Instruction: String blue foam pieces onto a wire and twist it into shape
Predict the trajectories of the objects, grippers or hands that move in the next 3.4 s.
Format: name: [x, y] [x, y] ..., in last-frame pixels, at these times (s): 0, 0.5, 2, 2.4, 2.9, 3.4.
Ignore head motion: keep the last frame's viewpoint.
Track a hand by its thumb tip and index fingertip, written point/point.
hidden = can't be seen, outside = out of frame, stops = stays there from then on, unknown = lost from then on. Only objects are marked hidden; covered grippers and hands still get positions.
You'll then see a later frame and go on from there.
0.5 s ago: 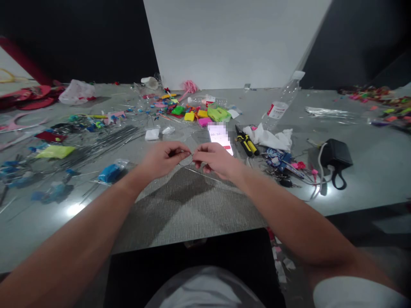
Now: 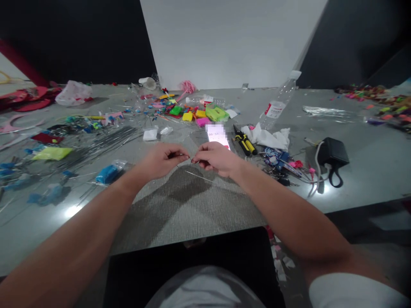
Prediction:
thin metal wire: [191, 173] [186, 178] [188, 192] [185, 192] [188, 150] [188, 152]
left hand: [187, 158]/[189, 160] [185, 157]/[185, 160] [189, 159]/[189, 162] [190, 157]/[190, 159] [187, 152]/[190, 151] [185, 154]/[188, 153]
right hand: [194, 159]/[198, 158] [186, 157]/[190, 158] [191, 166]/[191, 170] [188, 165]/[192, 165] [187, 151]/[192, 153] [188, 156]/[190, 155]

